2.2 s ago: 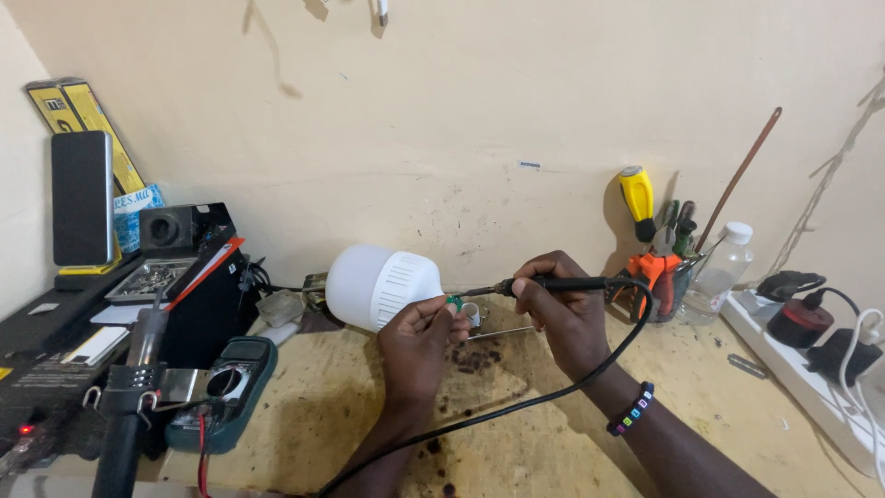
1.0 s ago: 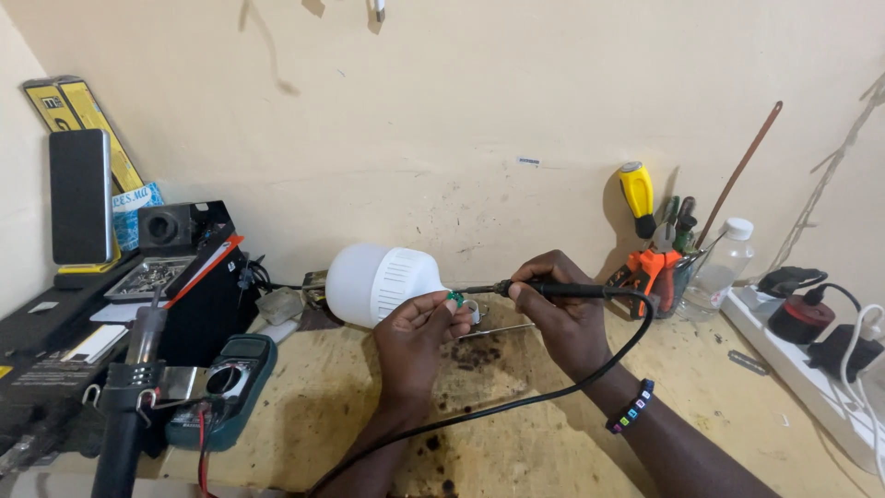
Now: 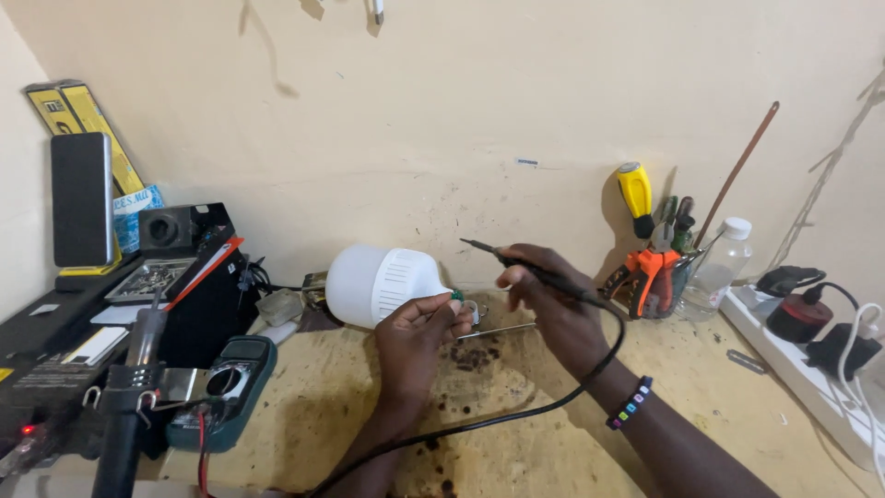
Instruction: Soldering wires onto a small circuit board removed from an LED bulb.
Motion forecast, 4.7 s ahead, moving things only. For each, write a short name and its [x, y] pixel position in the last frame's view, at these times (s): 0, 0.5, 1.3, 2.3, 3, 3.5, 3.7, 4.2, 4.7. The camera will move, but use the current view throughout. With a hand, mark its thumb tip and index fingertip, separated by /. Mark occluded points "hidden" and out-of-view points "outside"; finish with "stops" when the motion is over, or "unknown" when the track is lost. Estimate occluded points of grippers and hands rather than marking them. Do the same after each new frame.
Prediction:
black soldering iron: [536, 271] [501, 285] [502, 285] [502, 287] [548, 265] [541, 278] stops
left hand: [456, 303]/[452, 296] [466, 317]/[465, 304] [466, 318]/[468, 304] [465, 310]/[473, 303] [464, 313]/[460, 305] [458, 315]/[453, 308] stops
right hand: [508, 268]/[502, 250] [471, 305]/[469, 270] [475, 310]/[474, 275] [478, 311]/[474, 282] [556, 240]/[527, 264] [537, 261]/[524, 280] [532, 264]/[521, 280] [531, 264]/[521, 279] [529, 270]/[518, 282]

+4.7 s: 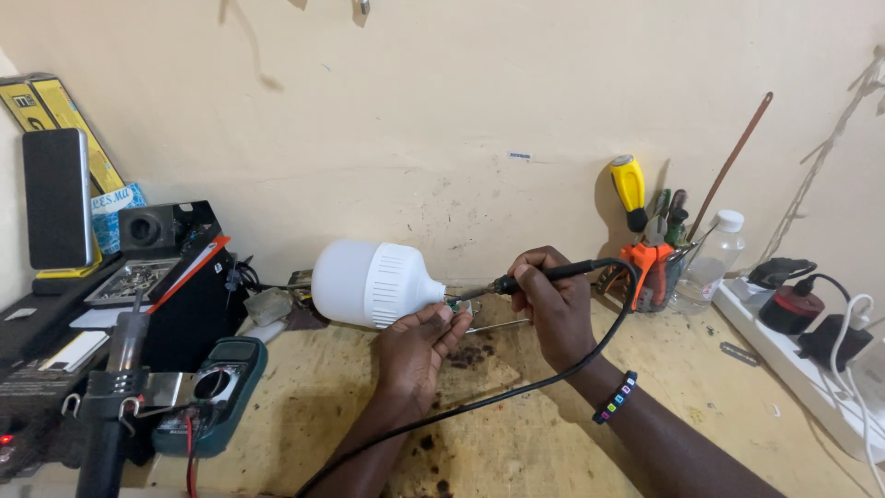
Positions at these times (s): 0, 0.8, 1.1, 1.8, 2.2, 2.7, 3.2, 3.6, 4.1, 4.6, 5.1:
right hand: [523, 267]/[512, 279] [525, 266]/[512, 278] [526, 267]/[513, 278] [527, 262]/[514, 278] [530, 258]/[515, 275] [533, 258]/[519, 274] [535, 255]/[520, 274] [536, 254]/[519, 272] [536, 257]/[519, 275] [534, 258]/[517, 277] [527, 261]/[513, 277]

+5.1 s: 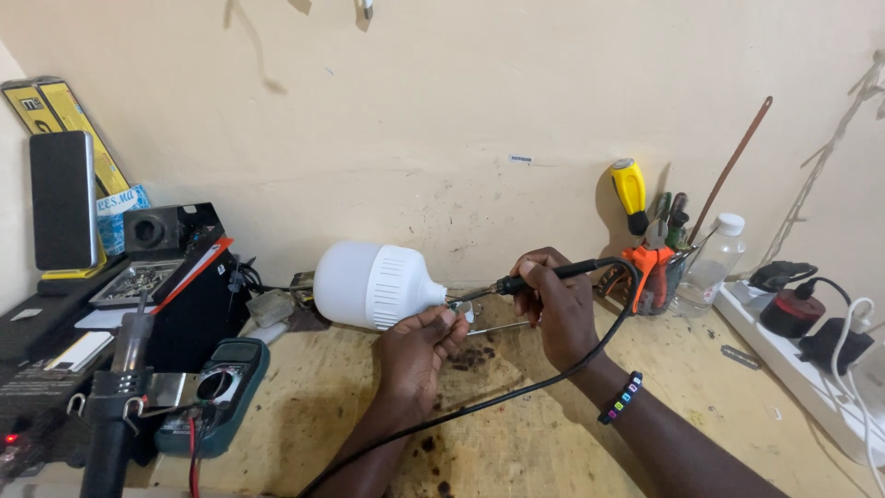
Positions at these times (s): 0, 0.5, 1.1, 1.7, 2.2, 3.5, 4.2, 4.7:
right hand: [528, 263]/[514, 280] [534, 259]/[517, 276] [536, 256]/[518, 276] [536, 257]/[517, 276] [538, 255]/[520, 273] [499, 285]/[498, 279] stops

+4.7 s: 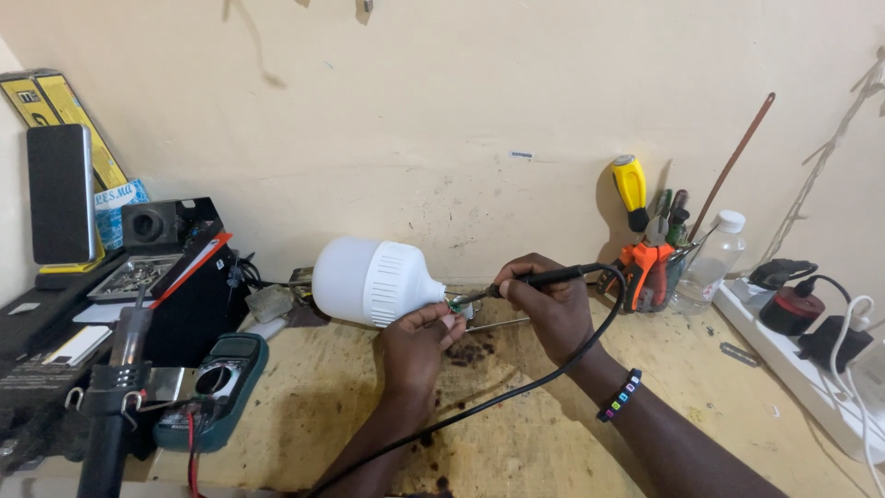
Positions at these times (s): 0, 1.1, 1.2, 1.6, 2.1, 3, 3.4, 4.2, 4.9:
right hand: [499, 281]/[495, 280] [507, 278]/[500, 277] [508, 276]/[502, 278] [508, 274]/[503, 278] [513, 269]/[507, 277] stops

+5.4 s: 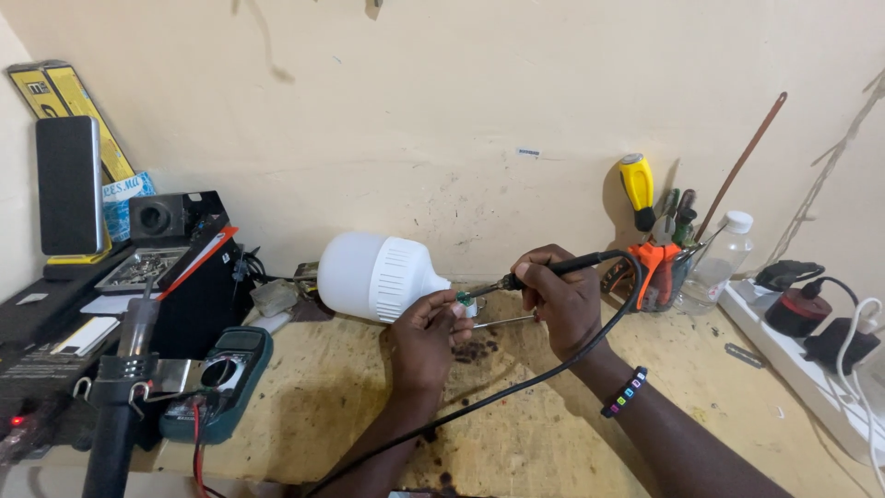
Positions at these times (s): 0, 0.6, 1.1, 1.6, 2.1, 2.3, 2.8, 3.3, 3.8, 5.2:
black soldering iron: [538, 275] [536, 277] [540, 275] [540, 272] [541, 265] [531, 262] [475, 276] [461, 267] [472, 271] [526, 254]
small green circuit board: [463, 297] [462, 298] [463, 298] [464, 301] [459, 295] [463, 297] [454, 304] [436, 297] stops
left hand: [458, 305]/[457, 293] [454, 306]/[458, 294] [455, 303]/[458, 292] [452, 305]/[458, 295] [446, 300]/[452, 289] [450, 302]/[456, 293] [440, 304]/[452, 298] [423, 302]/[427, 290] [438, 312]/[442, 291] [434, 304]/[432, 288]
right hand: [522, 265]/[514, 271] [522, 266]/[513, 271] [521, 266]/[513, 270] [526, 266]/[517, 268] [527, 255]/[519, 255] [509, 260]/[504, 247] [447, 313]/[452, 263] [432, 305]/[440, 260] [442, 302]/[446, 264] [499, 251]/[495, 258]

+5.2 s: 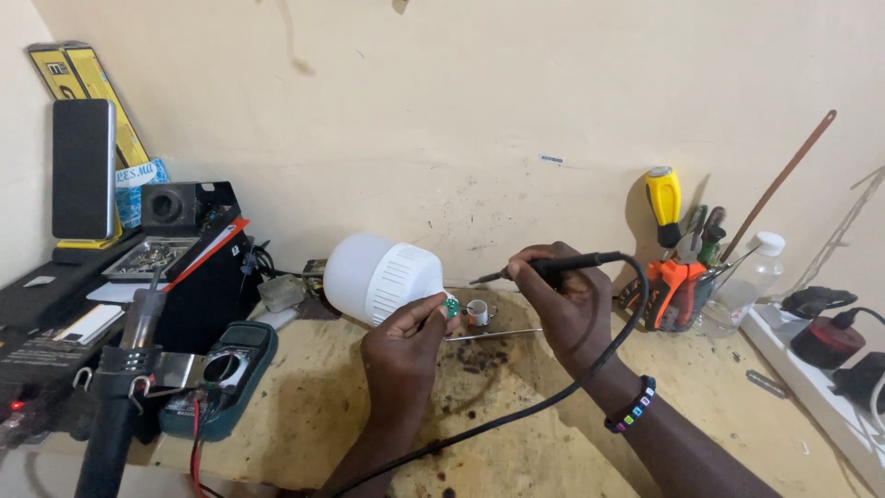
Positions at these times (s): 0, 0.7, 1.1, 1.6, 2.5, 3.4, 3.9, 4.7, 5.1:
black soldering iron: [545, 266] [539, 289] [539, 288] [540, 290] [539, 287] [542, 283] [540, 286] [547, 281] [547, 281]
right hand: [517, 261]/[512, 268] [512, 286]/[507, 284] [512, 284]/[506, 285] [512, 288]/[505, 288] [514, 284]/[508, 287] [522, 280]/[511, 284] [521, 285]/[509, 289] [529, 278]/[519, 283] [529, 279]/[520, 281]

